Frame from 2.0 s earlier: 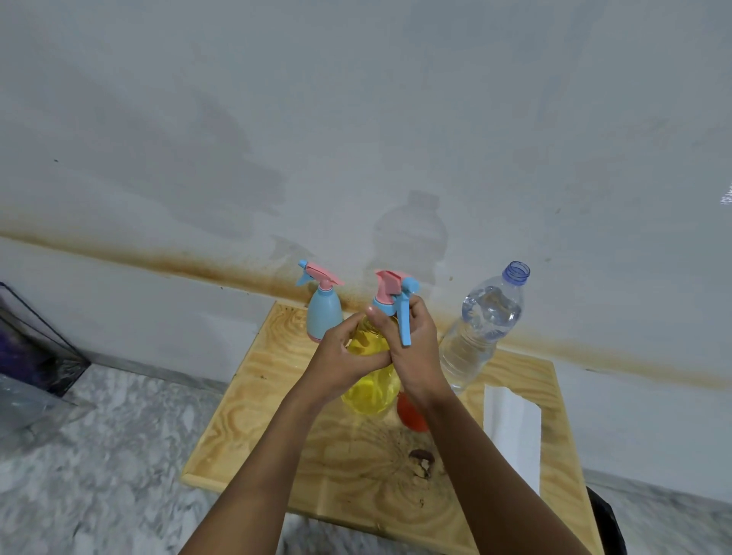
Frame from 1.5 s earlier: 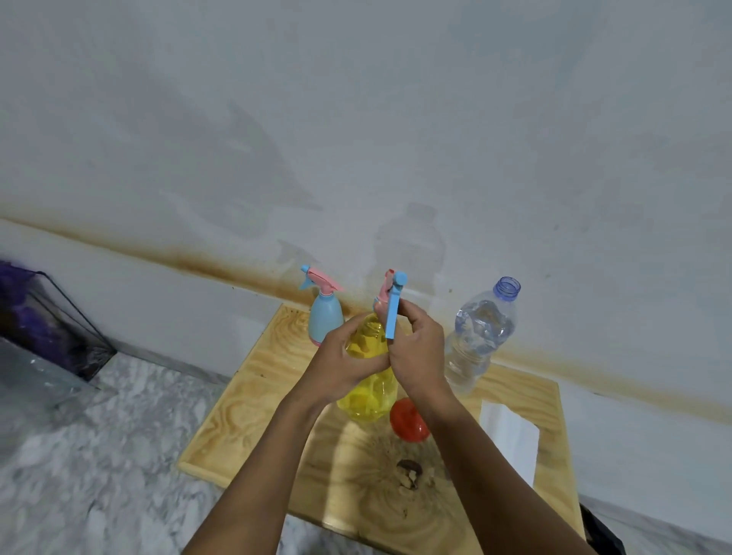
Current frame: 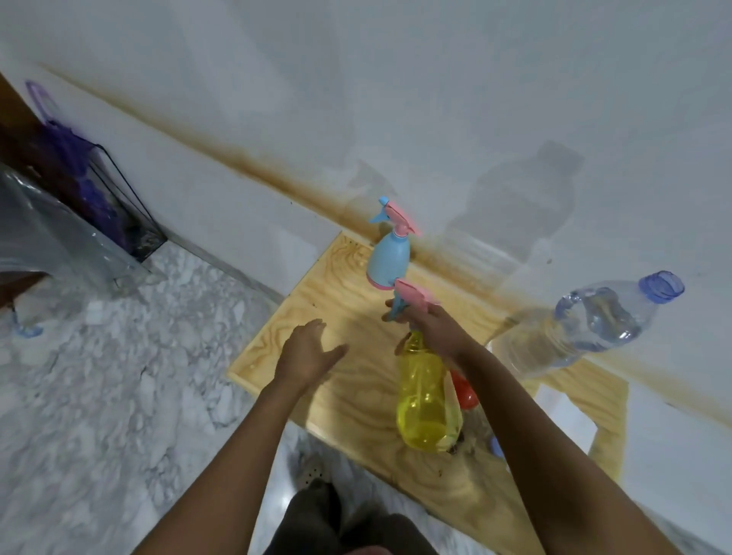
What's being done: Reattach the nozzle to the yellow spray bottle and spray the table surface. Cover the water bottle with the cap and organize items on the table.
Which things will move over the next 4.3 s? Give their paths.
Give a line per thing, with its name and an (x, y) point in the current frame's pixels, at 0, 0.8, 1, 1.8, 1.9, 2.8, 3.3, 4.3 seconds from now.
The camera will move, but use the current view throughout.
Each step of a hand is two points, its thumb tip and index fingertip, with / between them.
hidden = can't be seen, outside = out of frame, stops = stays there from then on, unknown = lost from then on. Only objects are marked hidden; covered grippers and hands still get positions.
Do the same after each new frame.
yellow spray bottle: (427, 398) (422, 392) (421, 391) (426, 373) (433, 365) (445, 266) (447, 267) (471, 291)
pink and blue spray nozzle: (412, 296) (394, 306) (391, 307) (444, 297) (455, 289) (471, 229) (473, 225) (490, 245)
blue bottle cap: (498, 446) hidden hidden hidden hidden hidden hidden (529, 457)
left hand: (352, 347)/(323, 323) (354, 363)/(320, 340) (353, 363)/(321, 341) (431, 388)/(414, 330) (438, 379)/(426, 328) (442, 295)/(451, 256) (453, 294)/(431, 259) (642, 331)/(612, 277)
right hand: (395, 308)/(386, 307) (380, 320)/(372, 315) (378, 320)/(368, 309) (419, 313)/(414, 288) (425, 301)/(425, 279) (456, 252)/(459, 251) (464, 266)/(469, 258) (499, 443)/(496, 434)

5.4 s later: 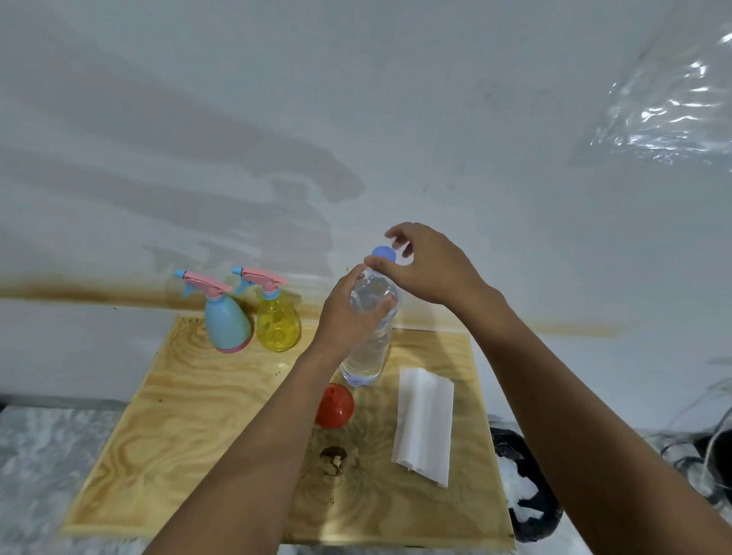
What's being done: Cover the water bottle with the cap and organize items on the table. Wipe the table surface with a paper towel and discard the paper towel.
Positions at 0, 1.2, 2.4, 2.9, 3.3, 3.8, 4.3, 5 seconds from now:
clear plastic water bottle: (371, 320) (369, 321) (373, 315) (378, 301) (379, 283) (376, 288) stops
blue bottle cap: (384, 255) (381, 257) (383, 259) (389, 239) (388, 225) stops
red funnel: (335, 406) (335, 406) (336, 403) (328, 355) (329, 340) (325, 339) stops
white paper towel sheet: (424, 425) (424, 425) (424, 425) (424, 425) (424, 425) (424, 425) (424, 425) (426, 408)
left hand: (392, 297)/(370, 265) (393, 295)/(373, 266) (336, 396)/(331, 388) (323, 340)/(324, 336) (324, 327)/(320, 323) (330, 344)/(316, 326) (372, 435)/(355, 404) (372, 439)/(353, 406)
right hand: (370, 257)/(382, 238) (366, 260)/(382, 257) (348, 325)/(386, 294) (358, 298)/(389, 278) (355, 281)/(389, 261) (360, 295)/(403, 266) (419, 431)/(424, 431) (428, 426)/(428, 432)

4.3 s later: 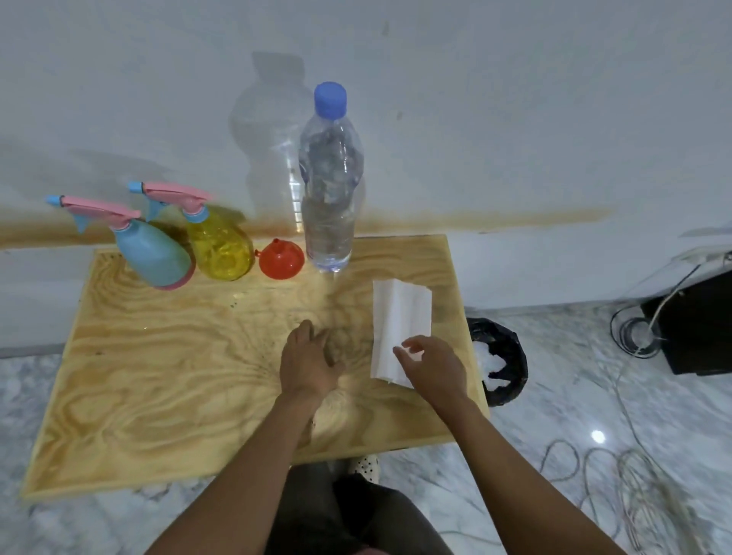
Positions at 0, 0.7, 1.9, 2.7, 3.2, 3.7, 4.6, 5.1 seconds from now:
white paper towel sheet: (401, 326) (404, 323) (391, 316) (316, 303) (173, 299) (130, 324) (136, 343) (157, 334)
left hand: (348, 355)/(326, 326) (348, 360)/(325, 328) (374, 304)/(379, 306) (260, 349)/(242, 339) (145, 380)/(86, 363) (132, 405)/(84, 359) (129, 409)/(67, 366) (126, 409)/(65, 367)
right hand: (396, 347)/(402, 345) (406, 340)/(406, 345) (414, 324)/(408, 338) (320, 287)/(319, 305) (197, 318)/(180, 305) (150, 336)/(118, 322) (143, 354)/(156, 355) (162, 336)/(157, 329)

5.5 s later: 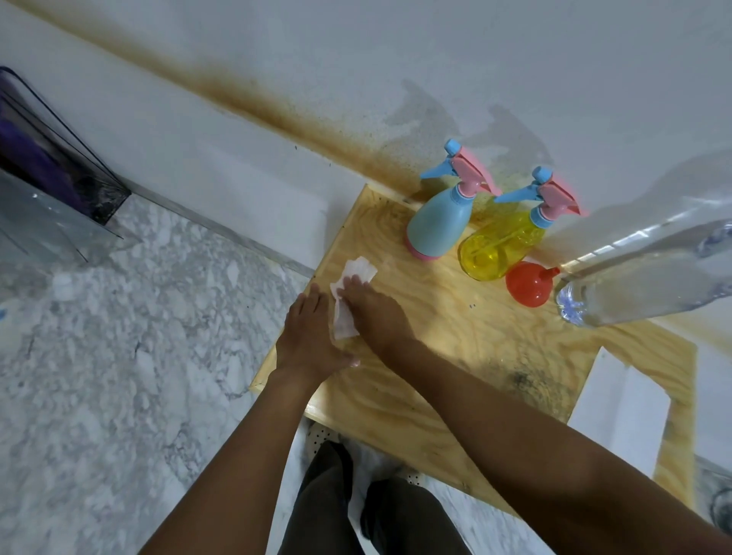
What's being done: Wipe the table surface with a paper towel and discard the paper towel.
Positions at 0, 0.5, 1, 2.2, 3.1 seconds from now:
white paper towel sheet: (349, 295) (381, 297) (415, 343) (715, 523) outside
left hand: (365, 361)/(324, 292) (361, 361)/(322, 291) (370, 354)/(319, 289) (694, 487)/(679, 436) outside/(721, 433)
right hand: (353, 304)/(341, 282) (384, 312)/(371, 292) (421, 356)/(406, 335) outside outside

